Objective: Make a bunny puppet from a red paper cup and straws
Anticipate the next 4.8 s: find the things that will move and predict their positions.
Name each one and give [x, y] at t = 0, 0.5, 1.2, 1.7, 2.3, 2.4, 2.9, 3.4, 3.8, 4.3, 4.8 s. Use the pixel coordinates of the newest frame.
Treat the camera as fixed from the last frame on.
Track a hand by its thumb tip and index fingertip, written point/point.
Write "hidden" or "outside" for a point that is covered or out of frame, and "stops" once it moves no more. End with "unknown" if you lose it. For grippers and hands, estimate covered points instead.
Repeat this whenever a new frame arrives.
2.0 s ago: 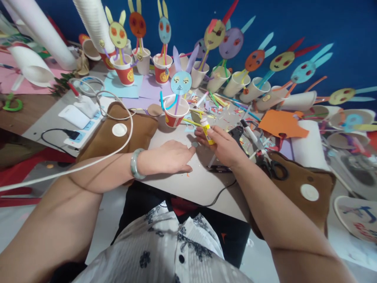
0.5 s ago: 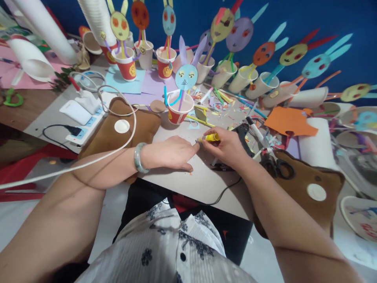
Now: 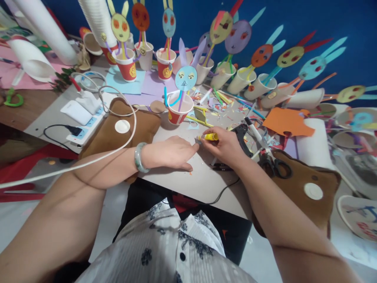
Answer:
yellow glue stick: [210, 137] [212, 135] [213, 140] [219, 137] [216, 139] [212, 143] [213, 142] [212, 138] [211, 138] [211, 142] [210, 137]
right hand: [201, 139]/[203, 138] [204, 135]/[205, 133] [205, 142]/[205, 140] [209, 138]/[209, 136] [207, 142]/[207, 140] [206, 144]/[206, 142] [207, 144]/[206, 143] [205, 139]/[205, 138] stops

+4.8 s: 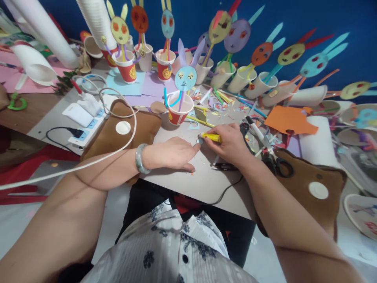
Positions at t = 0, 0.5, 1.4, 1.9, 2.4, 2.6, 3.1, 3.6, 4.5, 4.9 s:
yellow glue stick: [211, 137] [210, 142] [215, 138] [219, 139] [220, 139] [220, 142] [218, 145] [216, 146] [240, 128] [225, 110]
left hand: [195, 170]/[197, 148] [195, 170]/[196, 150] [195, 170]/[196, 148] [196, 165]/[194, 152] [194, 143]/[197, 143] [192, 142]/[201, 140] [193, 149]/[202, 143] [192, 149]/[201, 141] [193, 150]/[203, 143] [194, 146]/[200, 138]
right hand: [205, 138]/[207, 138] [203, 140]/[204, 139] [206, 140]/[207, 139] [210, 139]/[213, 139] [210, 140]/[213, 140] [211, 143]/[212, 141] [208, 146]/[207, 145] [209, 149]/[208, 148] [231, 134]/[229, 125] [219, 114]/[226, 113]

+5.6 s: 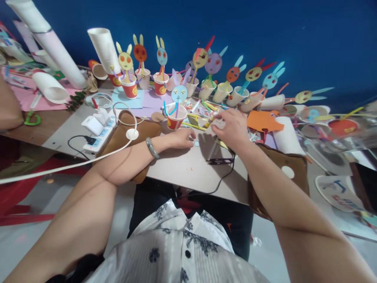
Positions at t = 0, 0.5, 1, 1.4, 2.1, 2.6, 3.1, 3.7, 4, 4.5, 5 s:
small light blue paper cutout: [196, 144] [195, 142] [196, 140] [198, 118] [196, 116] [197, 124] [206, 108] [204, 101] [205, 100] [203, 101] [191, 106]
left hand: [190, 144]/[194, 139] [189, 143]/[193, 139] [189, 140]/[193, 135] [200, 122]/[197, 122] [197, 122]/[188, 121] [197, 128]/[191, 128] [181, 84]/[173, 97] [170, 116]/[165, 100] [172, 117]/[168, 100] [169, 117]/[165, 100] [169, 114]/[165, 110]
right hand: [210, 126]/[211, 118] [199, 139]/[198, 140] [201, 139]/[200, 141] [199, 118]/[206, 121] [199, 117]/[197, 110] [197, 121]/[201, 122] [204, 105]/[209, 108] [205, 102]/[209, 104] [205, 101]/[210, 103] [202, 102]/[209, 104] [191, 107]/[197, 109]

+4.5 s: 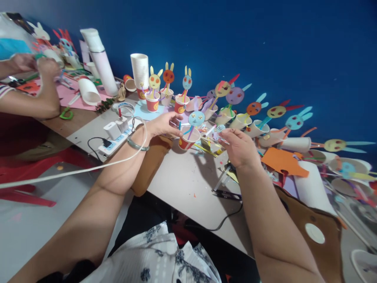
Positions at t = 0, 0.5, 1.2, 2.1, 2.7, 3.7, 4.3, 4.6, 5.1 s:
small light blue paper cutout: [220, 130] [208, 133] [181, 125] [183, 125] [183, 123] [181, 125] [182, 124] [181, 125] hidden
left hand: [182, 137]/[182, 120] [183, 134]/[180, 129] [180, 133]/[180, 127] [181, 129]/[179, 126] [183, 129]/[178, 126] [181, 127]/[178, 126] [181, 128]/[178, 126] [182, 127]/[178, 126] [184, 128]/[180, 126]
right hand: [219, 130]/[225, 134] [206, 133]/[212, 136] [177, 124]/[187, 129] [180, 125]/[185, 128] [183, 126]/[186, 126] [177, 181]/[177, 185] [175, 182]/[177, 187] stops

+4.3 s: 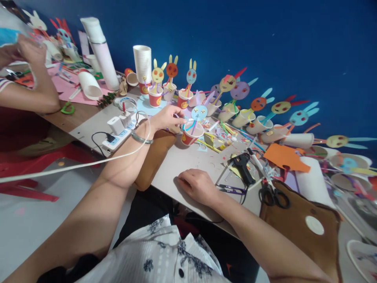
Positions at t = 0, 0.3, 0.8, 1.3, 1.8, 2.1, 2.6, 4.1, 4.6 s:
left hand: [186, 123]/[182, 121] [186, 123]/[182, 121] [189, 124]/[184, 121] [188, 121]/[183, 120] [194, 109]/[182, 119] [191, 124]/[182, 120] [186, 123]/[181, 119] [186, 137]/[188, 115] [187, 142]/[190, 131]
right hand: [179, 177]/[180, 182] [178, 179]/[180, 183] [178, 179]/[180, 183] [178, 179]/[179, 184] [178, 178]/[180, 184] [178, 179]/[179, 183] [177, 178]/[179, 183] [199, 162]/[198, 162] [214, 150]/[213, 152]

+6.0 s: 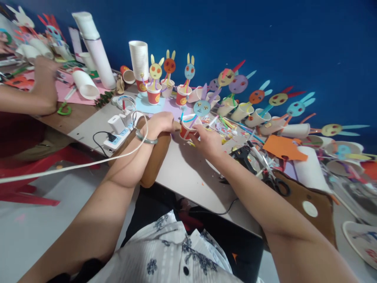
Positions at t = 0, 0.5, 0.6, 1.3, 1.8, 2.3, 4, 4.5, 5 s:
small light blue paper cutout: hidden [212, 89] [226, 82] [231, 93] [193, 107] [206, 103] [232, 91] [205, 106] hidden
red cup bunny puppet with blue face and purple ears: [189, 128] [220, 111] [232, 108] [236, 117] [201, 127] [214, 124] [236, 115] [213, 124] [192, 125]
left hand: [172, 132]/[171, 129] [175, 130]/[176, 123] [175, 130]/[175, 124] [178, 132]/[173, 133] [177, 114]/[161, 119] [174, 126]/[173, 125] [177, 115]/[185, 116] [175, 118]/[181, 119] [167, 100]/[172, 98]
right hand: [191, 134]/[192, 129] [219, 117]/[222, 117] [232, 116]/[234, 113] [239, 126]/[237, 124] [206, 133]/[205, 133] [216, 131]/[215, 131] [239, 124]/[240, 123] [216, 131]/[215, 131] [194, 131]/[193, 130]

